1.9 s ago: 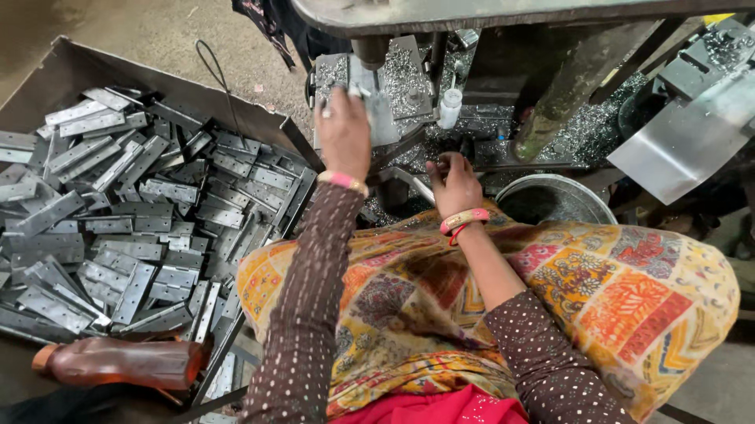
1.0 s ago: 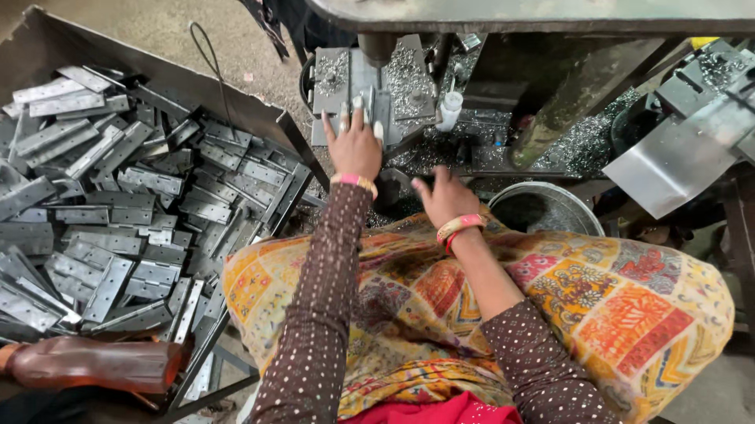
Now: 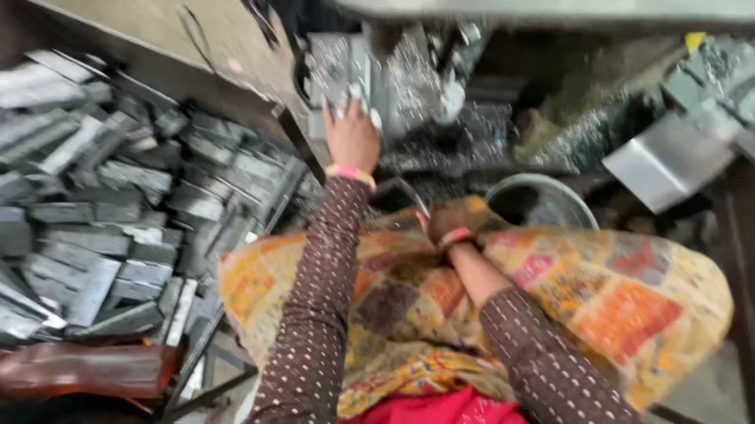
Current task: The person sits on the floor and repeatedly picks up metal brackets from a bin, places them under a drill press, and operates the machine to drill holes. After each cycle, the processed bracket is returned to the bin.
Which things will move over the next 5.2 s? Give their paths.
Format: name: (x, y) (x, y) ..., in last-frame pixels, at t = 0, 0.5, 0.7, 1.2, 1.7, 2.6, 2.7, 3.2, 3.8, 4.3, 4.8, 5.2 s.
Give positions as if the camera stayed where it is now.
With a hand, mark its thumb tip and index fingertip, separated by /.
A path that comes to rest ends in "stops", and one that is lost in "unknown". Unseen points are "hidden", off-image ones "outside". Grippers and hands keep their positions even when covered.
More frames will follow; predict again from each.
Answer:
bent metal press lever: (409, 192) (410, 193) (409, 190) (410, 195) (409, 181) (394, 168) (396, 167) (406, 182) (402, 186) (405, 196) stops
steel hinge bracket: (360, 85) (363, 80) (358, 69) (365, 71) (360, 65) (360, 65) (360, 65) (360, 65) (360, 65) (360, 65) (360, 65) hidden
steel hinge bracket: hidden hidden hidden hidden hidden (189, 207) (186, 208) (281, 160) (364, 122) (362, 104) (359, 90) (356, 88)
left hand: (376, 138)/(366, 135) (380, 112)/(373, 109) (375, 120)/(369, 119) (369, 112)/(366, 117) (324, 141)/(322, 126) (204, 221)/(196, 222) (201, 224)/(189, 222) (276, 190)/(258, 164) (377, 152)/(367, 150) (369, 147)/(363, 140) (368, 126)/(360, 125) (367, 131)/(358, 127)
right hand: (417, 223)/(432, 224) (418, 213)/(431, 214) (415, 215)/(431, 216) (420, 216)/(435, 214) (414, 205)/(436, 191) (423, 179)/(443, 168) (424, 180)/(444, 168) (417, 193)/(436, 192) (408, 204)/(425, 204) (416, 225)/(429, 229) (417, 214)/(430, 216) (413, 217)/(430, 222)

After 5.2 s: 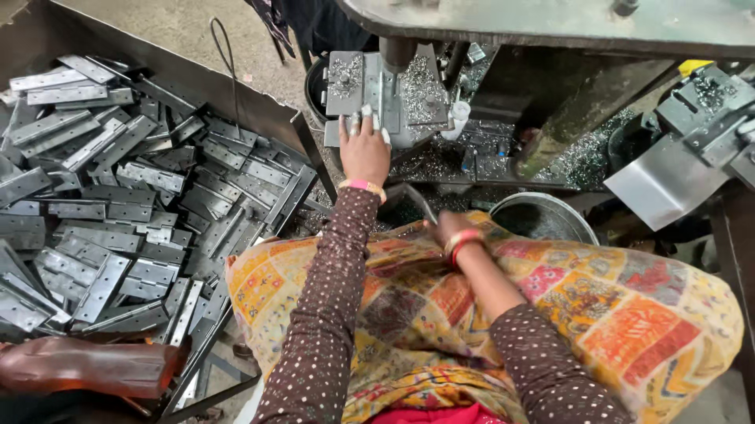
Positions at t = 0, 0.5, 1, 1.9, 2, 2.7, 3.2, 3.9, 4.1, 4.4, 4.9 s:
steel hinge bracket: (377, 90) (380, 82) (383, 83) (385, 76) (384, 71) (382, 119) (365, 128) (379, 107) (383, 109) (380, 94) (385, 95)
left hand: (386, 133)/(377, 128) (392, 117)/(382, 118) (390, 133)/(383, 129) (382, 107)/(378, 107) (382, 105)/(377, 111) (375, 127)/(362, 121) (373, 160)/(355, 140) (384, 147)/(377, 145) (387, 145)/(379, 142) (386, 131)/(378, 130) (389, 138)/(384, 140)
right hand: (424, 220)/(440, 225) (423, 223)/(437, 229) (427, 225)/(441, 231) (425, 223)/(442, 232) (423, 219)/(442, 229) (443, 175)/(458, 172) (440, 177)/(453, 176) (423, 223)/(437, 225) (426, 220)/(440, 225) (426, 221)/(438, 224) (429, 214)/(445, 214)

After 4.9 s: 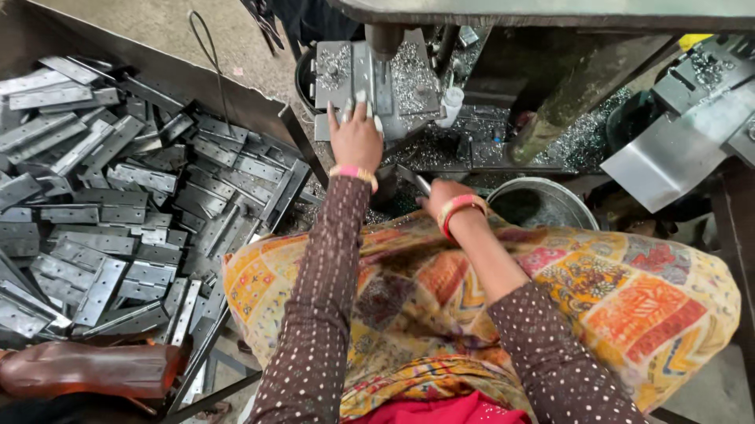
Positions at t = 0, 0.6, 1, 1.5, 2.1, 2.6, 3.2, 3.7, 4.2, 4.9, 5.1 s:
bent metal press lever: (410, 177) (414, 183) (407, 188) (407, 165) (402, 167) (407, 176) (409, 179) (410, 196) (411, 188) (410, 183) (408, 198)
steel hinge bracket: (368, 85) (374, 77) (355, 62) (365, 62) (365, 62) (365, 62) (365, 62) (365, 62) (365, 62) hidden hidden
steel hinge bracket: hidden hidden hidden hidden (197, 191) (247, 156) (369, 123) (365, 102) (367, 95) (365, 81) (364, 79)
left hand: (376, 130)/(371, 131) (379, 123)/(373, 128) (367, 100)/(363, 101) (245, 172)/(241, 163) (209, 201)/(186, 200) (242, 164)/(210, 144) (384, 154)/(371, 154) (373, 141)/(361, 134) (375, 126)/(367, 126) (378, 124)/(367, 124) (380, 119)/(371, 123)
right hand: (420, 204)/(437, 203) (420, 208)/(435, 210) (421, 223)/(429, 219) (432, 178)/(453, 165) (426, 179)/(448, 170) (420, 192)/(439, 188) (417, 202)/(434, 197) (417, 222)/(434, 229) (420, 211)/(435, 215) (420, 209)/(437, 210) (419, 219)/(434, 222)

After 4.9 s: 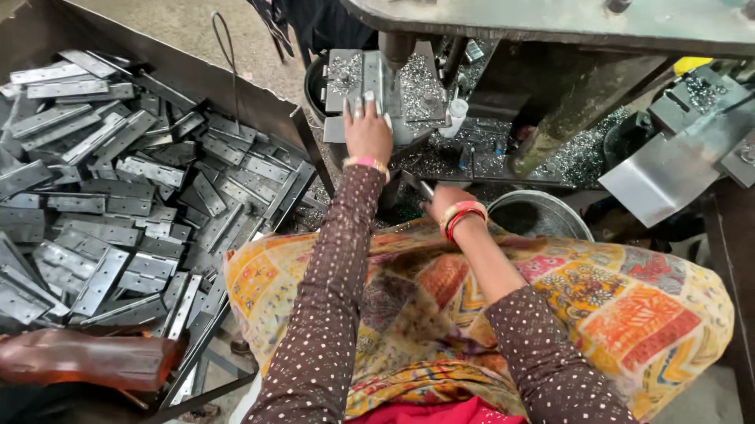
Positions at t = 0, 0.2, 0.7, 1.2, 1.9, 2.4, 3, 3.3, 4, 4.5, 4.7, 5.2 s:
bent metal press lever: (416, 184) (414, 198) (416, 184) (416, 190) (414, 181) (411, 180) (416, 198) (417, 193) (418, 191) (413, 191) (417, 184) (418, 201)
steel hinge bracket: (377, 82) (377, 81) (379, 72) (379, 70) (381, 105) (359, 120) (379, 106) (381, 105) (380, 95) (376, 79) (379, 79) (370, 75)
left hand: (388, 124)/(377, 124) (390, 120)/(381, 123) (383, 111)/(377, 116) (381, 104)/(373, 108) (377, 120)/(374, 112) (359, 149)/(341, 133) (388, 135)/(377, 129) (386, 133)/(376, 127) (389, 134)/(380, 126) (385, 125)/(379, 127) (385, 123)/(379, 126) (384, 120)/(369, 102)
right hand: (425, 209)/(442, 211) (424, 220)/(439, 223) (430, 211)/(445, 211) (421, 215)/(440, 225) (438, 173)/(451, 172) (433, 174)/(448, 175) (427, 218)/(438, 223) (424, 218)/(442, 231) (425, 214)/(438, 217) (425, 215)/(439, 220) (426, 210)/(442, 210) (422, 221)/(432, 223)

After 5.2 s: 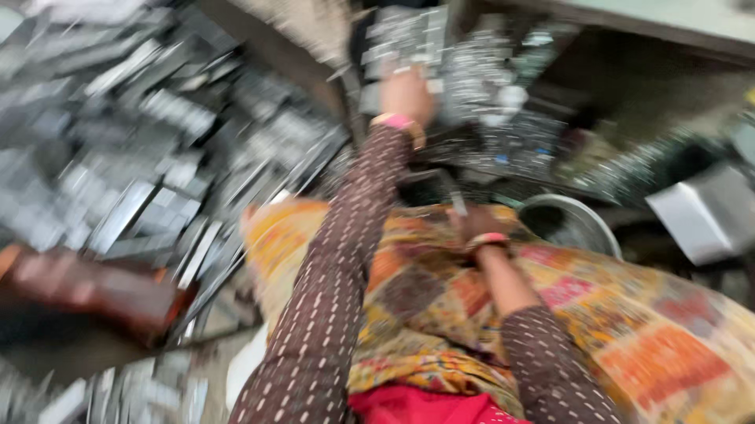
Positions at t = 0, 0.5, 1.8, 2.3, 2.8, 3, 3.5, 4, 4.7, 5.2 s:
bent metal press lever: (448, 185) (442, 158) (454, 170) (452, 173) (450, 181) (452, 178) (456, 181) (442, 188) (443, 182) (467, 175)
steel hinge bracket: hidden hidden (428, 102) (433, 82) (432, 87) (433, 72) (439, 67) (434, 59) (437, 42) (454, 126)
left hand: (431, 93)/(419, 71) (242, 137)/(230, 132) (437, 143)/(425, 127) (438, 114)/(426, 104) (432, 119)/(422, 119) (436, 105)/(425, 105) (437, 112)/(431, 111) (433, 112)/(427, 111) (428, 80)/(427, 71) (436, 148)/(435, 138)
right hand: (449, 207)/(458, 210) (470, 171)/(488, 166) (462, 184)/(480, 186) (456, 200)/(472, 204) (454, 207)/(468, 215) (456, 206)/(470, 207) (459, 206)/(473, 208) (449, 215)/(461, 220) (449, 209)/(464, 220) (488, 160)/(502, 159)

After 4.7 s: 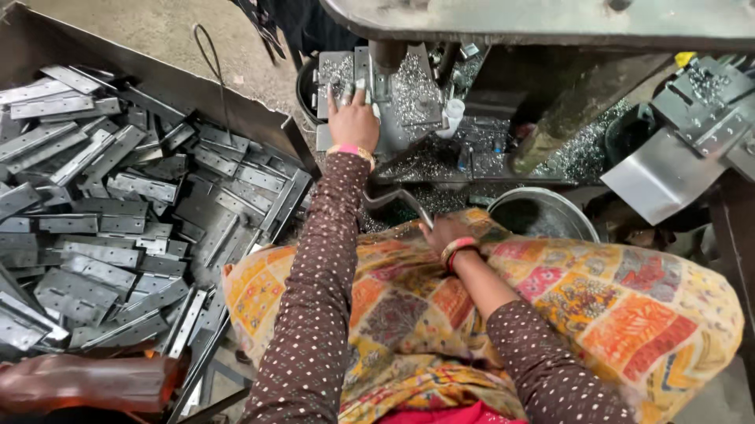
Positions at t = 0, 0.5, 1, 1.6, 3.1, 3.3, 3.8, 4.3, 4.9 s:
bent metal press lever: (408, 199) (423, 190) (411, 189) (410, 195) (411, 200) (413, 199) (416, 200) (398, 179) (398, 180)
steel hinge bracket: (369, 75) (397, 149) (358, 125) (377, 114) (374, 94) (374, 87) (382, 74) (358, 79) (358, 79)
steel hinge bracket: hidden hidden hidden hidden hidden hidden hidden (64, 296) (48, 303)
left hand: (369, 110)/(368, 102) (386, 171)/(384, 163) (367, 140)/(359, 129) (381, 145)/(371, 141) (383, 135)/(377, 128) (381, 135)/(376, 131) (382, 119)/(379, 115) (278, 158)/(270, 144) (121, 263)/(95, 274)
right hand: (419, 224)/(436, 230) (438, 172)/(451, 169) (436, 174)/(448, 171) (421, 222)/(435, 222) (422, 224)/(437, 228) (423, 223)/(436, 226) (427, 223)/(440, 226) (425, 198)/(443, 189) (425, 193)/(445, 183)

